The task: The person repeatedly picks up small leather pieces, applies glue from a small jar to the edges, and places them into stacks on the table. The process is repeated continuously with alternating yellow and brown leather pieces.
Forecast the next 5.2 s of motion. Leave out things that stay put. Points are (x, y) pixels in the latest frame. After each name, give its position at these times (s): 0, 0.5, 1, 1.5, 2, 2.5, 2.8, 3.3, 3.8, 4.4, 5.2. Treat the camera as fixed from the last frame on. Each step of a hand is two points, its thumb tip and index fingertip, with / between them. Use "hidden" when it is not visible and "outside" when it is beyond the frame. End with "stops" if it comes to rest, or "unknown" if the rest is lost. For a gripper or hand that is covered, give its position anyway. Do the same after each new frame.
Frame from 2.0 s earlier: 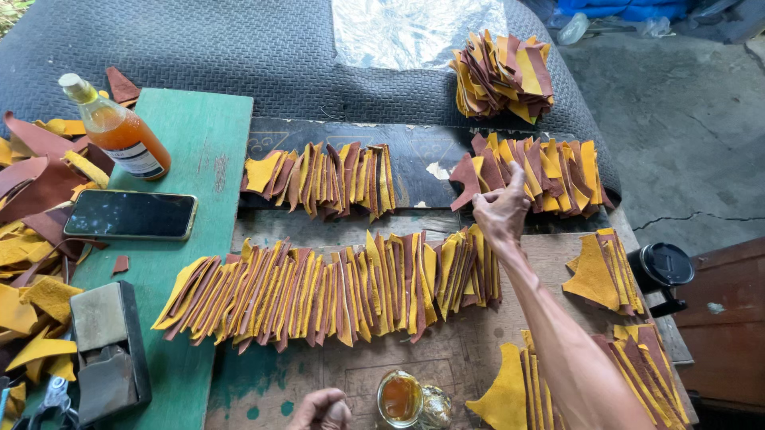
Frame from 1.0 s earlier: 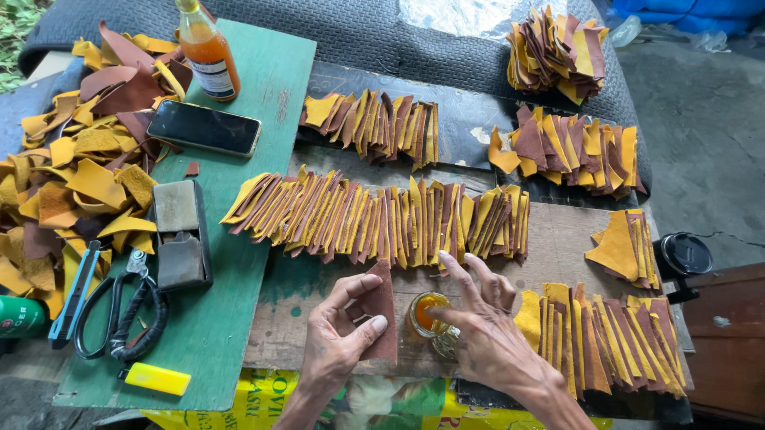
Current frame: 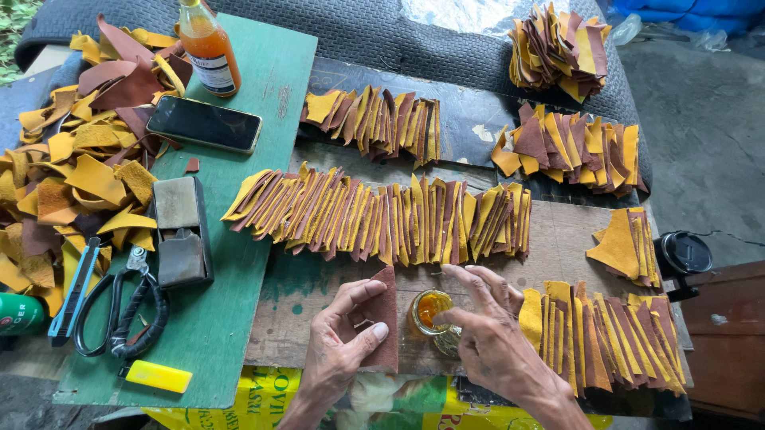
brown leather piece: (381, 318) (397, 323) (429, 345) (430, 337) (434, 319) (443, 301) (448, 293) (479, 318) (597, 230) (608, 239) (610, 246)
left hand: (386, 330)/(382, 290) (398, 337)/(400, 297) (426, 357)/(432, 310) (430, 349)/(433, 301) (438, 332)/(436, 283) (452, 314)/(442, 265) (455, 307)/(445, 260) (482, 317)/(482, 279) (585, 219)/(593, 201) (593, 231)/(593, 220) (492, 146)/(499, 135)
right hand: (470, 339)/(442, 330) (472, 337)/(443, 333) (449, 327)/(454, 289) (455, 346)/(454, 310) (465, 362)/(455, 328) (495, 369)/(474, 342) (501, 382)/(478, 354) (535, 331)/(516, 288) (683, 250)/(732, 218) (638, 258)/(674, 220) (659, 260)/(688, 218)

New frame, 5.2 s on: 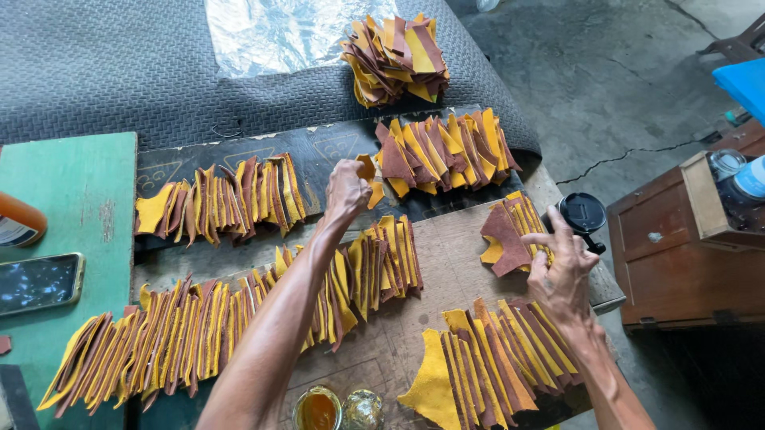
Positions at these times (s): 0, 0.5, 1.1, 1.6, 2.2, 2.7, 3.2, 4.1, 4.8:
yellow leather piece: (369, 179) (391, 258) (353, 348) (347, 395) outside outside outside outside outside
left hand: (360, 178)/(364, 163) (374, 269)/(383, 238) (369, 362)/(366, 313) (344, 378)/(349, 351) (287, 420)/(294, 411) outside/(288, 423) outside outside/(231, 429) outside
right hand: (542, 252)/(552, 203) (404, 282)/(436, 216) (372, 341)/(398, 260) (359, 374)/(397, 289) outside/(341, 367) outside/(326, 341) outside/(290, 346) outside/(290, 372) outside/(326, 379)

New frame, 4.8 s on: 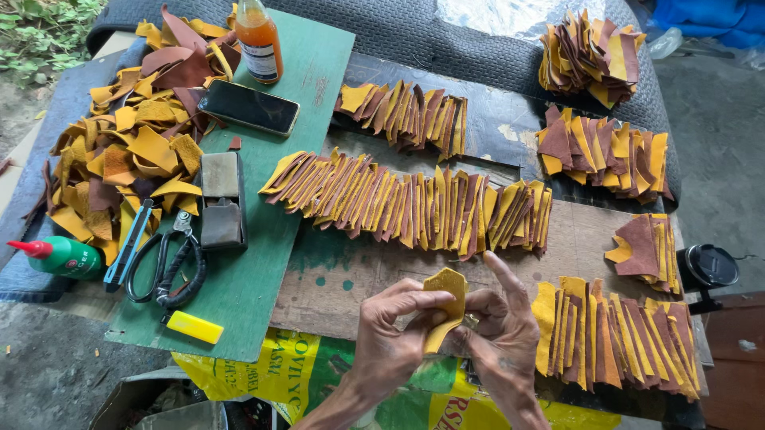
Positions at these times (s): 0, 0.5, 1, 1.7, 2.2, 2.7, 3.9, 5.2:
yellow leather piece: (443, 306) (405, 289) (411, 285) (436, 290) (445, 294) (445, 290) (439, 264) (438, 264)
left hand: (444, 317)/(454, 300) (407, 294)/(410, 265) (412, 292)/(416, 260) (436, 297)/(438, 255) (446, 305)/(449, 261) (445, 303)/(448, 257) (447, 288)/(434, 229) (449, 287)/(432, 230)
right hand: (445, 329)/(492, 259) (497, 319)/(456, 294) (483, 316)/(454, 300) (476, 293)/(479, 267) (462, 296)/(471, 254) (461, 300)/(469, 258) (459, 321)/(459, 274) (474, 313)/(456, 275)

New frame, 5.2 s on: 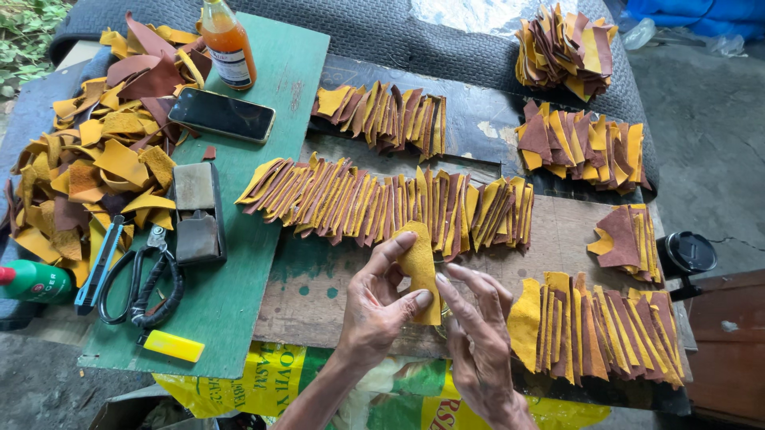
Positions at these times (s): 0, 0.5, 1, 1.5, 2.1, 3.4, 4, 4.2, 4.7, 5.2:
yellow leather piece: (420, 271) (427, 284) (468, 272) (590, 197) (617, 226) (620, 236) stops
brown leather piece: (535, 137) (535, 137) (535, 137) (535, 137) (535, 137) (535, 137) (536, 131) (536, 127) (500, 130) (389, 259)
left hand: (431, 294)/(414, 236) (421, 282)/(425, 249) (471, 270)/(470, 237) (576, 196)/(595, 171) (598, 224)/(601, 212) (550, 142)/(542, 142) (536, 145)/(524, 132) (532, 141)/(524, 125) (492, 138)/(499, 113) (394, 271)/(396, 233)
right hand: (458, 318)/(438, 281) (474, 314)/(474, 261) (495, 321)/(490, 268) (713, 274)/(727, 239) (638, 246)/(678, 210) (634, 250)/(665, 205) (616, 209)/(645, 168) (613, 216)/(638, 176) (513, 289)/(498, 264) (471, 328)/(436, 309)

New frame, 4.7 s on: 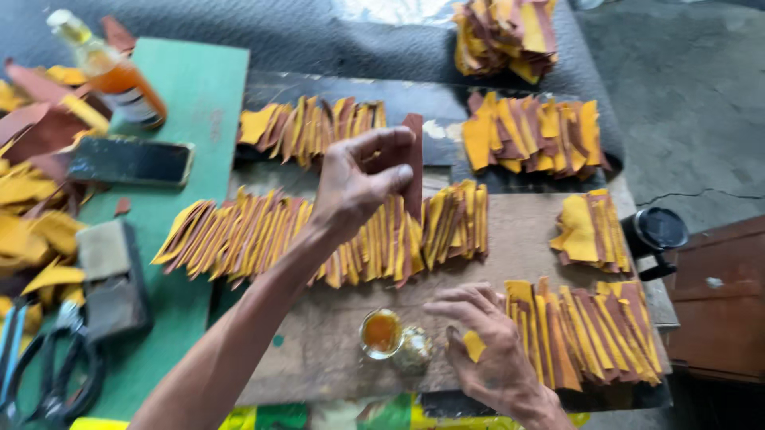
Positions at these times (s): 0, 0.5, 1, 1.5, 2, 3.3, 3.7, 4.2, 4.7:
brown leather piece: (411, 164) (295, 334) (292, 352) (307, 361) (321, 381) (337, 374) (334, 362) (328, 353) (330, 342)
left hand: (405, 173)/(410, 143) (310, 340)/(309, 297) (305, 358)/(304, 317) (317, 365)/(319, 326) (331, 399)/(333, 336) (349, 393)/(348, 328) (347, 384)/(342, 319) (349, 390)/(333, 307) (354, 376)/(328, 298)
right hand: (451, 331)/(430, 308) (417, 373)/(379, 357) (423, 376)/(379, 363) (407, 380)/(373, 370) (391, 356)/(377, 341) (369, 400)/(366, 361) (384, 417)/(375, 391) (372, 415)/(370, 368) (367, 419)/(372, 386)

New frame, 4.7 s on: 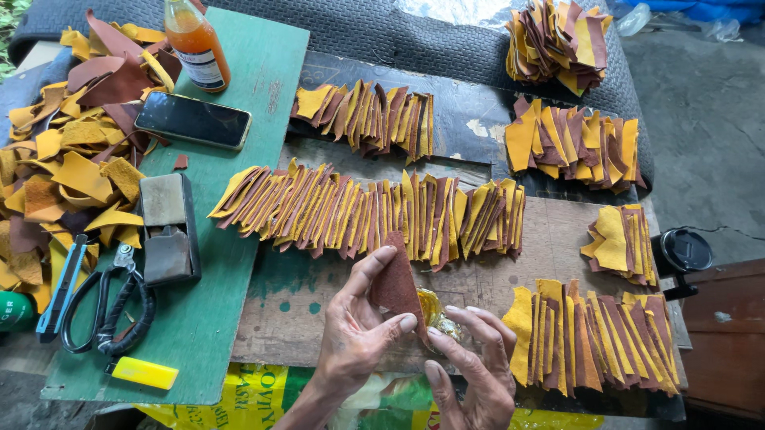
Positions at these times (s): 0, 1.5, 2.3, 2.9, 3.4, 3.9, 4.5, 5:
brown leather piece: (398, 285) (618, 222) (615, 233) stops
yellow leather piece: (520, 137) (520, 137) (520, 137) (520, 132) (515, 110) (408, 263) (397, 314) (429, 333)
left hand: (416, 321)/(392, 250) (601, 227)/(603, 215) (559, 153)/(561, 161) (509, 164)/(513, 161) (517, 76)/(513, 66) (406, 245)/(407, 207) (401, 321)/(401, 277) (434, 352)/(436, 293)
right hand: (424, 362)/(433, 331) (643, 244)/(694, 202) (623, 243)/(665, 194) (624, 241)/(649, 193) (544, 304)/(529, 290) (465, 339)/(432, 328) (463, 332)/(438, 337) (452, 325)/(456, 282)

